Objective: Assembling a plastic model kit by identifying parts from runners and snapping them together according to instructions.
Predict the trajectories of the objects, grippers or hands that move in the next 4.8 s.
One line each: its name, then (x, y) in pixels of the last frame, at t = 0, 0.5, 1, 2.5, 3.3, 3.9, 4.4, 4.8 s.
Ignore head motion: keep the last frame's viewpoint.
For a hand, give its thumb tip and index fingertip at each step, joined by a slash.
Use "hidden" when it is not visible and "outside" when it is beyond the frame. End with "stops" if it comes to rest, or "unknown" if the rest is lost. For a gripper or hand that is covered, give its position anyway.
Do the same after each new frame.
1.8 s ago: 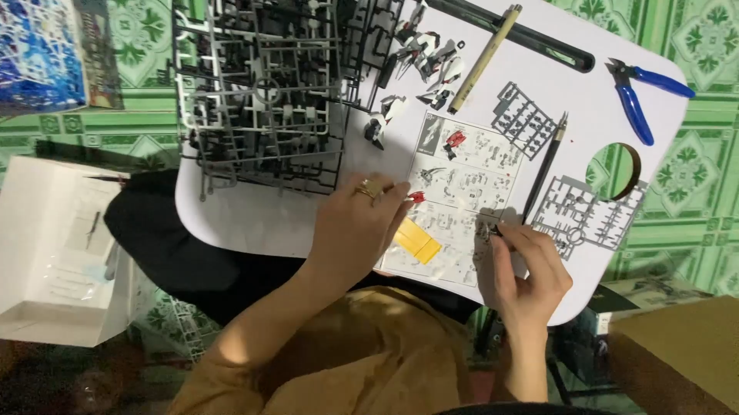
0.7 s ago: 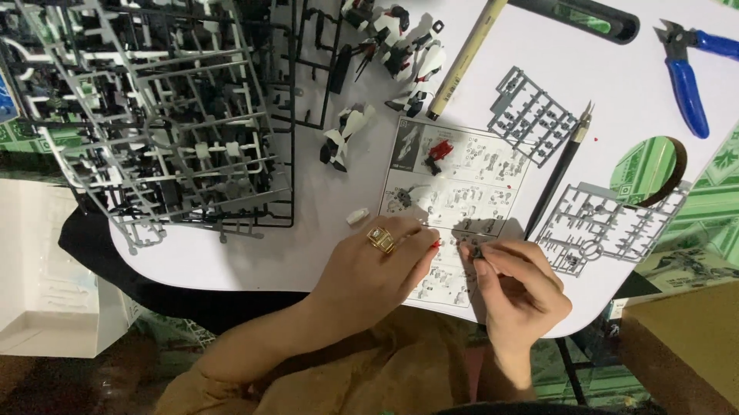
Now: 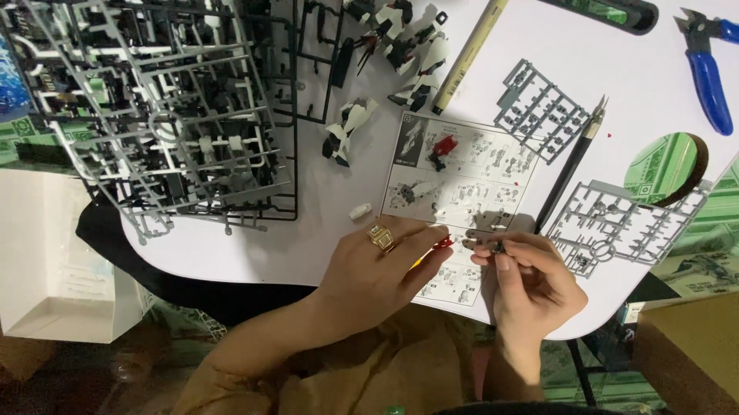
small red armor piece: (445, 243) (453, 310) (462, 364) (463, 392) outside outside outside outside
small dark gray joint part: (494, 246) (502, 250) (504, 309) (516, 359) (529, 372) (531, 375) outside outside
left hand: (446, 250)/(441, 233) (444, 313)/(453, 303) (457, 361)/(468, 346) (456, 407)/(474, 374) outside outside outside outside
right hand: (502, 252)/(504, 246) (501, 257)/(508, 251) (511, 319)/(507, 307) (521, 375)/(526, 356) (529, 385)/(537, 366) (522, 377)/(539, 378) (545, 399)/(569, 392) outside

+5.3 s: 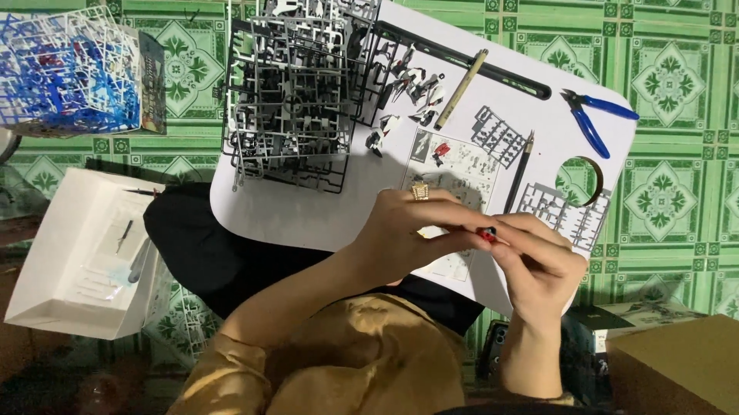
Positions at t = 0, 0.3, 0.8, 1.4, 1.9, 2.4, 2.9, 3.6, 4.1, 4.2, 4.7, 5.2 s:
small red armor piece: (485, 235) (447, 238) (416, 249) (439, 241) (446, 229) (457, 231) (470, 239) (484, 249) (493, 255) (494, 256) (493, 264) (493, 272)
small dark gray joint part: (492, 232) hidden hidden hidden (449, 224) (460, 227) (477, 236) (494, 248) (505, 254) (506, 255) (501, 265) (499, 273)
small white armor piece: (384, 192) (384, 192) (384, 192) (384, 192) (384, 192) hidden hidden (470, 245) (483, 245) (484, 246) (486, 255) (488, 266)
left hand: (485, 244)/(491, 225) (450, 247)/(454, 228) (410, 253)/(416, 238) (434, 242)/(439, 224) (443, 230)/(445, 215) (384, 189)/(381, 180) (421, 223)/(419, 215) (468, 236)/(477, 226) (480, 249)/(485, 236) (481, 251)/(486, 237) (484, 260)/(487, 252) (483, 274)/(488, 256)
right hand: (490, 242)/(492, 227) (449, 250)/(452, 236) (422, 252)/(417, 250) (440, 244)/(440, 243) (449, 232)/(446, 223) (461, 237)/(461, 225) (474, 244)/(478, 235) (485, 256)/(495, 246) (491, 262)/(504, 251) (492, 263)/(505, 252) (494, 264)/(507, 258) (495, 272)/(503, 266)

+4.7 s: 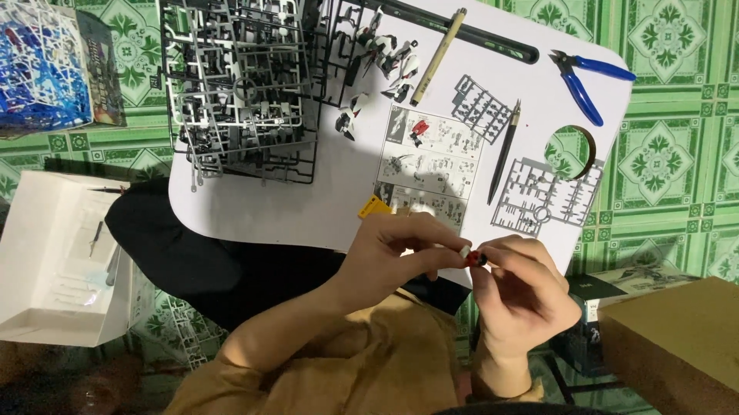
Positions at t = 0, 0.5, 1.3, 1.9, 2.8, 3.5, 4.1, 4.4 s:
small red armor piece: (473, 258) (473, 267) (455, 226) (442, 207) hidden (436, 230) hidden hidden
small dark gray joint part: (482, 259) (480, 268) (462, 226) (448, 209) hidden hidden hidden hidden
small white armor piece: (464, 251) (465, 265) (450, 225) (435, 206) hidden (435, 225) hidden hidden
left hand: (460, 258)/(464, 250) (459, 275)/(464, 256) (444, 235)/(449, 223) (432, 216)/(444, 193) (428, 212)/(430, 208) (428, 235)/(436, 211) (414, 235)/(413, 223) (406, 231)/(402, 230)
right hand: (475, 259)/(488, 252) (475, 268)/(484, 260) (454, 232)/(465, 222) (441, 215)/(448, 205) (430, 209)/(440, 214) (433, 234)/(438, 219) (417, 229)/(424, 232) (409, 228)/(422, 237)

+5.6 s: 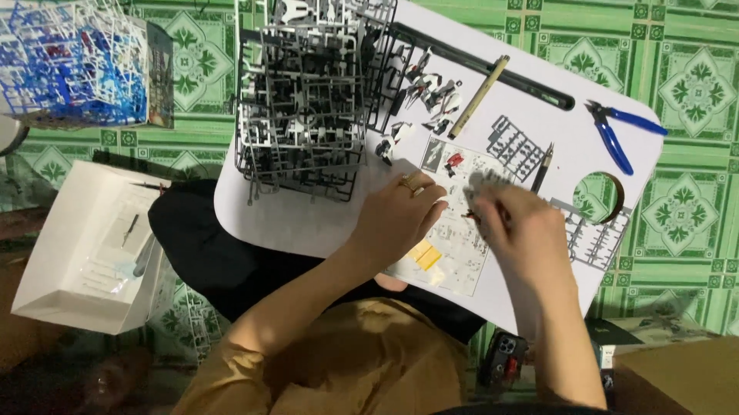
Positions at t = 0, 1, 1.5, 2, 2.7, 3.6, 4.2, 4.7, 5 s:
small red armor piece: (455, 159) (479, 230) (487, 245) (493, 252) (501, 243) (492, 248) (489, 260) (485, 266) (489, 269)
small white armor piece: hidden (462, 229) (476, 243) (476, 254) (473, 243) (476, 248) (478, 259) (480, 269) (483, 270)
left hand: (441, 205)/(440, 192) (450, 236)/(452, 227) (471, 247)/(469, 238) (473, 263)/(474, 245) (465, 254)/(466, 228) (477, 259)/(483, 241) (482, 274)/(483, 247) (483, 278)/(488, 254) (485, 281)/(490, 260)
right hand: (467, 206)/(478, 206) (472, 237)/(482, 226) (485, 249)/(484, 235) (476, 256)/(475, 243) (512, 246)/(495, 231) (490, 251)/(488, 244) (486, 267)/(493, 261) (482, 275)/(499, 264) (487, 281)/(497, 272)

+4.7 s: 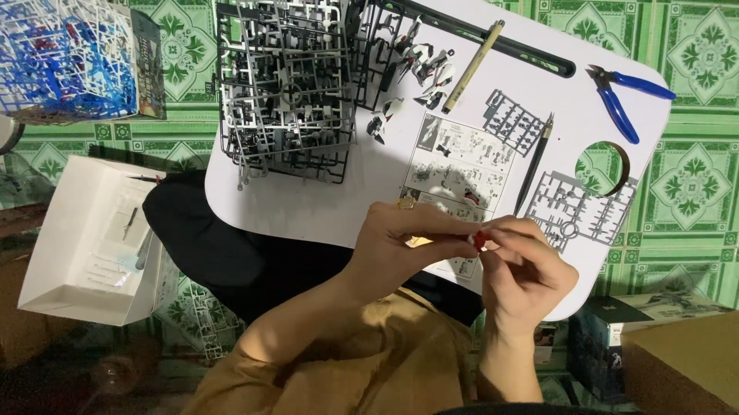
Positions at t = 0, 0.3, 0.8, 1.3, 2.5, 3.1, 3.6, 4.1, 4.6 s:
small red armor piece: (480, 240) (484, 243) (482, 251) (481, 266) (455, 217) (466, 229) (475, 240) (475, 232) (493, 250)
small white armor piece: (471, 240) (474, 241) (472, 255) (473, 266) hidden hidden hidden (476, 240) (485, 242)
left hand: (475, 249)/(479, 224) (477, 253)/(481, 230) (474, 268)/(473, 249) (473, 270)/(476, 253) (450, 226)/(452, 206) (464, 249)/(469, 234) (465, 248)/(471, 233) (463, 241)/(465, 234) (475, 248)/(482, 235)
right hand: (477, 249)/(495, 237) (483, 255)/(493, 245) (478, 255)/(490, 257) (476, 266)/(486, 272) (462, 233)/(463, 220) (470, 239)/(469, 225) (472, 246)/(467, 233) (469, 241)/(467, 226) (489, 250)/(493, 231)

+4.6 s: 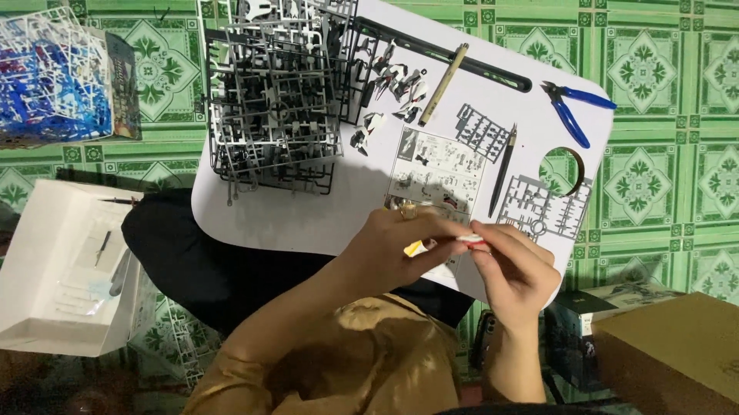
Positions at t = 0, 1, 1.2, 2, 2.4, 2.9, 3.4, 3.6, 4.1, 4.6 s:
small red armor piece: (477, 246) (389, 240) (385, 230) (402, 209) (435, 223) (444, 224) (429, 223) (430, 230) (438, 233) (441, 240)
small dark gray joint part: (421, 160) (421, 160) (421, 160) (436, 209) (467, 221) (471, 235) (455, 227) (446, 227) (447, 230) (446, 245)
small white armor piece: (469, 239) (390, 235) (391, 228) (397, 202) (431, 217) (440, 217) (436, 222) (435, 223) (431, 228) (435, 241)
left hand: (461, 244)/(467, 232) (393, 250)/(391, 230) (381, 234)/(380, 220) (397, 218)/(406, 198) (433, 234)/(441, 213) (440, 233)/(451, 207) (426, 233)/(434, 217) (422, 238)/(430, 223) (427, 241)/(439, 223) (426, 252)/(438, 231)
right hand: (472, 246)/(475, 229) (396, 240)/(394, 232) (387, 236)/(381, 232) (438, 210)/(431, 202) (476, 220)/(463, 215) (488, 233)/(476, 224) (454, 237)/(458, 222) (443, 238)/(448, 218) (444, 240)/(451, 228) (440, 250)/(451, 242)

